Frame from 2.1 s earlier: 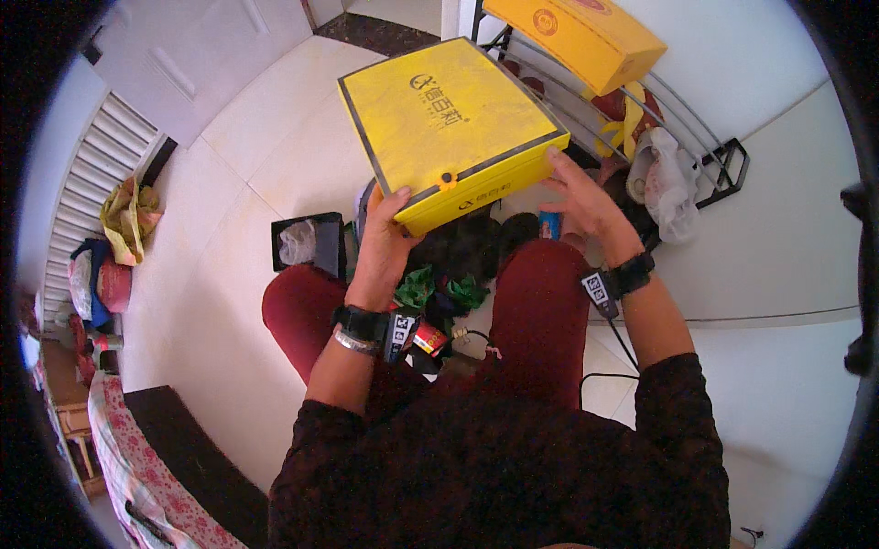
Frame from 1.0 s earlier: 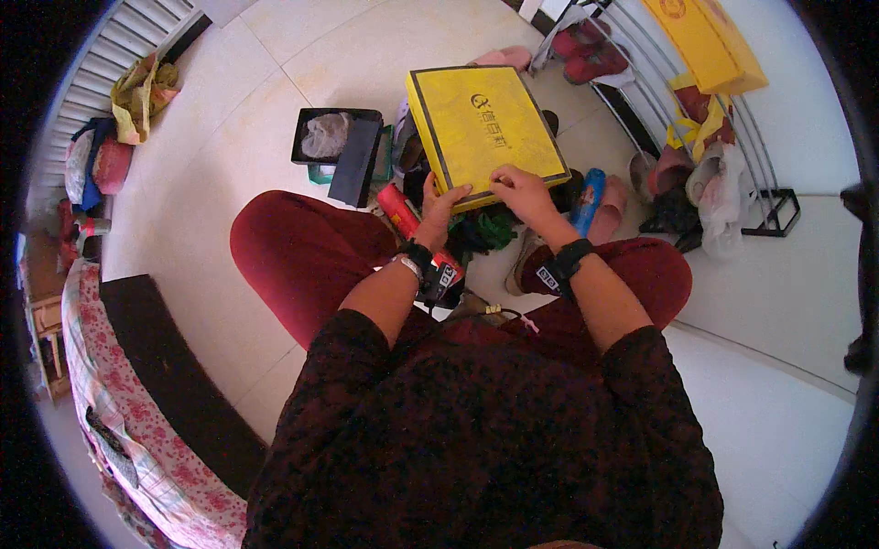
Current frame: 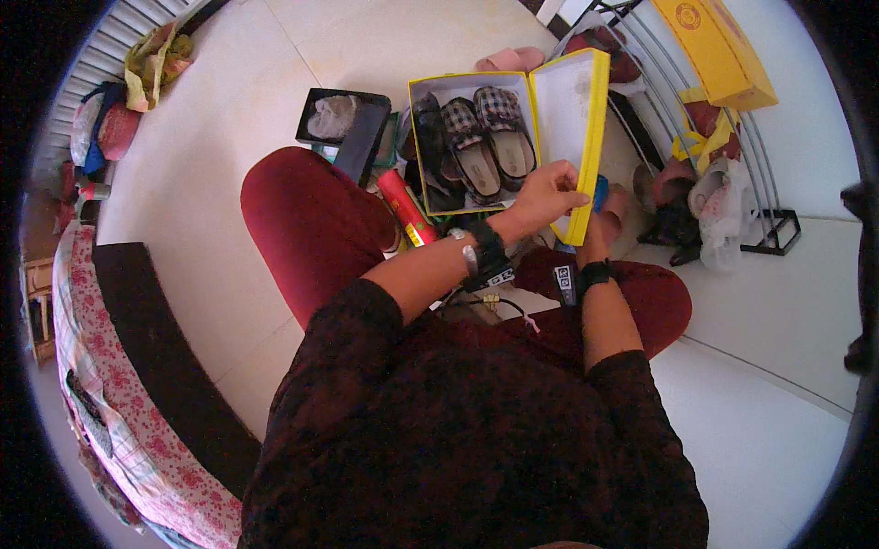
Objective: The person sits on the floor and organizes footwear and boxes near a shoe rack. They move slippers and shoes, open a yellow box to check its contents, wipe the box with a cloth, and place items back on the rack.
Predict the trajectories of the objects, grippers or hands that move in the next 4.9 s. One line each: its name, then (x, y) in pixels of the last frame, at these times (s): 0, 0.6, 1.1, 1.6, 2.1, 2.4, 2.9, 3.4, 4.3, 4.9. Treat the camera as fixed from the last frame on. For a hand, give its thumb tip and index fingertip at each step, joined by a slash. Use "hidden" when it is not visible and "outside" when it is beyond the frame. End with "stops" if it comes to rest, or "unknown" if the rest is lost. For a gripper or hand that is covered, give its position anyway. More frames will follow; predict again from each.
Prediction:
yellow shoe box lid with dark border: (577, 137) (606, 152) (603, 137) (586, 121) (619, 129) (644, 147) (656, 161) (659, 161) (628, 154) (510, 158)
black leather shoe: (431, 144) (431, 144) (431, 144) (431, 144) (423, 123) (422, 128) (426, 126) (425, 124) (428, 120) hidden
left hand: (583, 199)/(576, 189) (588, 216)/(582, 205) (588, 207)/(582, 195) (476, 156)/(483, 157) (441, 136)/(424, 125) (454, 155)/(437, 145) (446, 157)/(441, 147) (444, 163)/(430, 144) (447, 134)/(433, 132) (449, 115)/(458, 111)
right hand: (580, 197)/(570, 197) (588, 202)/(577, 199) (612, 198)/(599, 187) (654, 181)/(635, 164) (687, 191)/(668, 169) (715, 209)/(697, 182) (723, 228)/(709, 204) (723, 228)/(711, 205) (702, 214)/(689, 194) (563, 199)/(539, 203)

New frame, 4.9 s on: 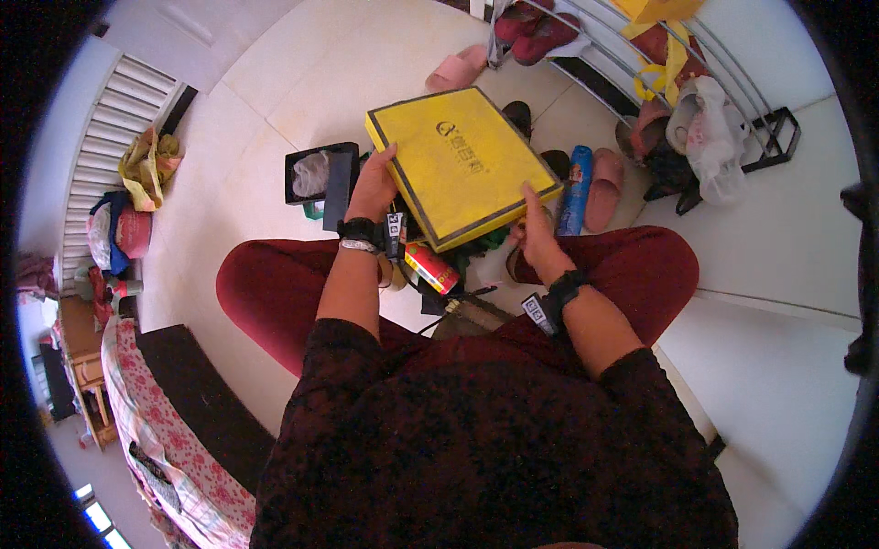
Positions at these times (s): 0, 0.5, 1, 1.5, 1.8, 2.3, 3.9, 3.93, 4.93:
yellow shoe box lid with dark border: (464, 162) (436, 170) (444, 171) (444, 173) (446, 169) (442, 173) (448, 172) (448, 172) (454, 163)
left hand: (392, 143)/(404, 136) (382, 158)/(383, 143) (394, 151)/(391, 139) (388, 152)/(384, 142) (388, 155)/(385, 145) (388, 162)/(405, 162) (396, 182)/(394, 183) (398, 184)/(394, 184) (421, 185)/(417, 197)
right hand: (530, 183)/(511, 196) (515, 218)/(509, 230) (514, 211)/(509, 222) (520, 226)/(519, 226) (521, 224)/(519, 226) (507, 231)/(507, 229) (527, 217)/(524, 216) (525, 220)/(522, 220) (528, 197)/(505, 205)

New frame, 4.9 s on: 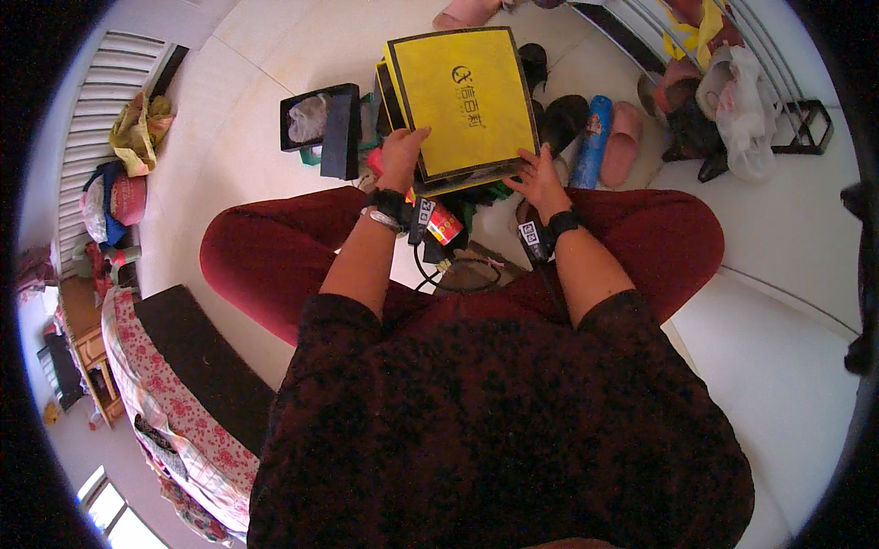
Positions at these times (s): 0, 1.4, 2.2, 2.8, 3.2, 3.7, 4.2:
yellow shoe box base: (390, 107) (390, 112) (392, 123) (449, 140) (455, 176) (447, 70) (773, 183)
yellow shoe box lid with dark border: (463, 104) (457, 116) (455, 126) (453, 113) (449, 110) (460, 32) hidden
left hand: (426, 127)/(422, 140) (410, 152)/(407, 150) (415, 156)/(418, 148) (403, 143)/(421, 145) (409, 135)/(429, 141) (374, 105)/(403, 85) unknown
right hand: (544, 144)/(518, 151) (531, 137)/(529, 136) (532, 155)/(524, 164) (534, 128)/(525, 151) (537, 127)/(532, 132) (606, 86)/(600, 61) (819, 262)/(813, 210)

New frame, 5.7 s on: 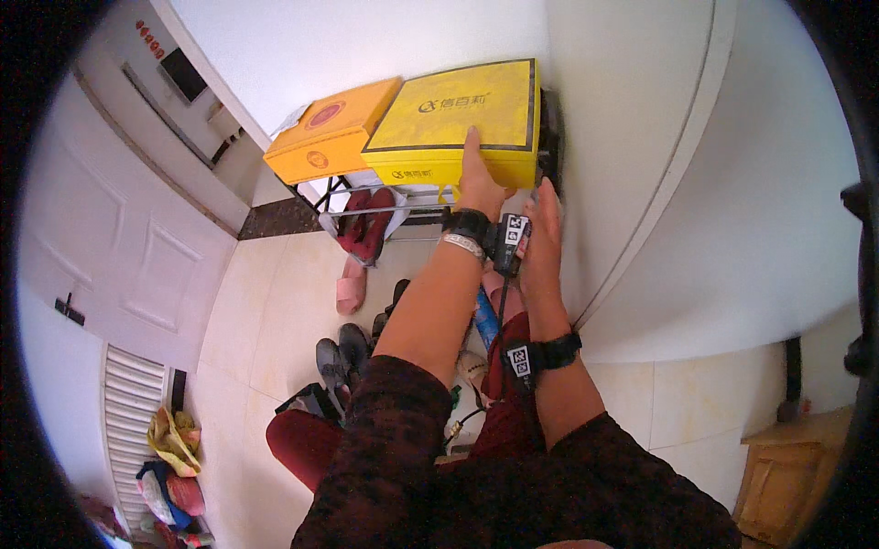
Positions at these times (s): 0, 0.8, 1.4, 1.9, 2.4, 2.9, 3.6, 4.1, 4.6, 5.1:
yellow shoe box base: (446, 174) (456, 152) (471, 157) (461, 157) (455, 159) (465, 153) (457, 154) (466, 165) (462, 142) (462, 142)
yellow shoe box lid with dark border: (457, 113) (459, 98) (476, 97) (461, 96) (455, 103) (461, 100) (467, 100) (474, 99) (457, 95) (457, 95)
left hand: (474, 133)/(499, 134) (472, 157)/(451, 125) (395, 124)/(416, 123) (413, 156)/(400, 143) (425, 160)/(411, 150) (431, 159)/(421, 153) (415, 167)/(415, 165) (416, 174)/(414, 171) (414, 206)/(410, 203) (245, 451)/(249, 444)
right hand: (531, 205)/(544, 180) (514, 210)/(522, 190) (494, 222)/(495, 202) (531, 138)/(562, 123) (543, 131)/(568, 116) (544, 122)/(564, 111) (517, 142)/(556, 120) (469, 165)/(498, 132) (456, 181)/(460, 161) (416, 210)/(409, 196)

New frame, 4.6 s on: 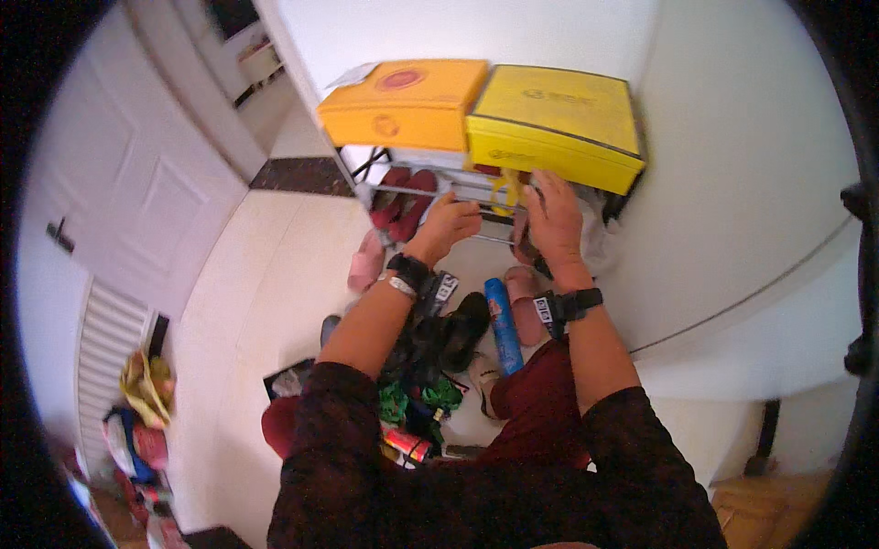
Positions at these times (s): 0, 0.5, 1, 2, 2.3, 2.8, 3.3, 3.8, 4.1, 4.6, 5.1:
green cloth: (441, 394) (441, 394) (441, 394) (441, 394) (451, 390) (419, 384) (340, 338) (547, 99) (543, 109) (598, 97) (533, 83)
left hand: (471, 203)/(462, 197) (228, 422)/(233, 414) (308, 408)/(306, 405) (326, 453)/(325, 450) (257, 485)/(262, 479) (239, 382)/(249, 359) (344, 335)/(344, 308) (372, 324)/(378, 291) (404, 343)/(406, 303) (419, 358)/(417, 314) (417, 361)/(418, 325)
right hand: (530, 193)/(538, 172) (476, 211)/(470, 192) (410, 271)/(406, 258) (456, 408)/(447, 393) (468, 396)/(466, 377) (428, 371)/(429, 368) (357, 325)/(349, 303) (561, 87)/(570, 70) (549, 112)/(553, 100) (599, 99)/(597, 93) (543, 93)/(539, 88)

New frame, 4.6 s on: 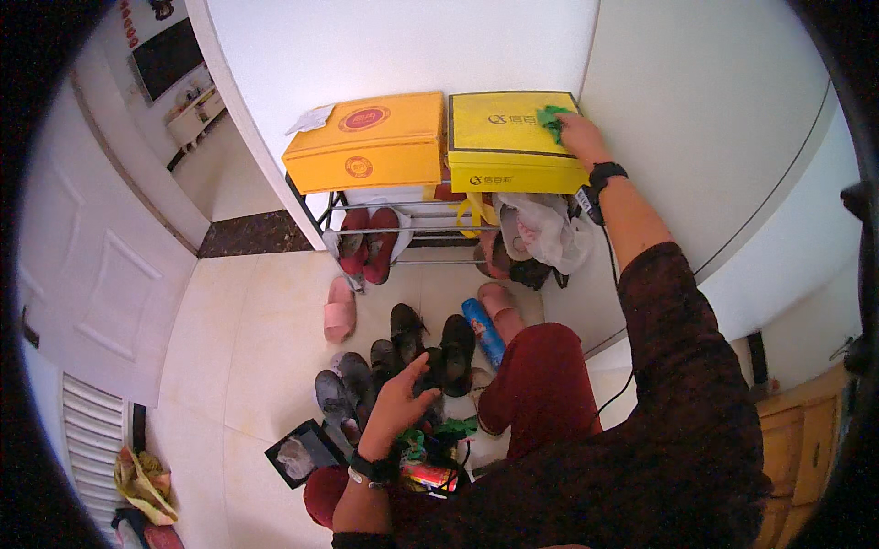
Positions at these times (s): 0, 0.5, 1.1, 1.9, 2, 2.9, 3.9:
green cloth: (552, 121) (492, 115) (451, 128) (455, 110) (451, 110) (507, 115) (534, 152)
left hand: (435, 393)/(423, 352) (432, 396)/(424, 362) (466, 188)/(459, 143) (481, 193)/(468, 148) (478, 193)/(468, 149) stops
right hand: (553, 123)/(549, 117) (502, 123)/(496, 119) (465, 132)/(452, 125) (467, 116)/(457, 112) (462, 112)/(453, 104) (512, 115)/(503, 106) (543, 160)/(537, 147)

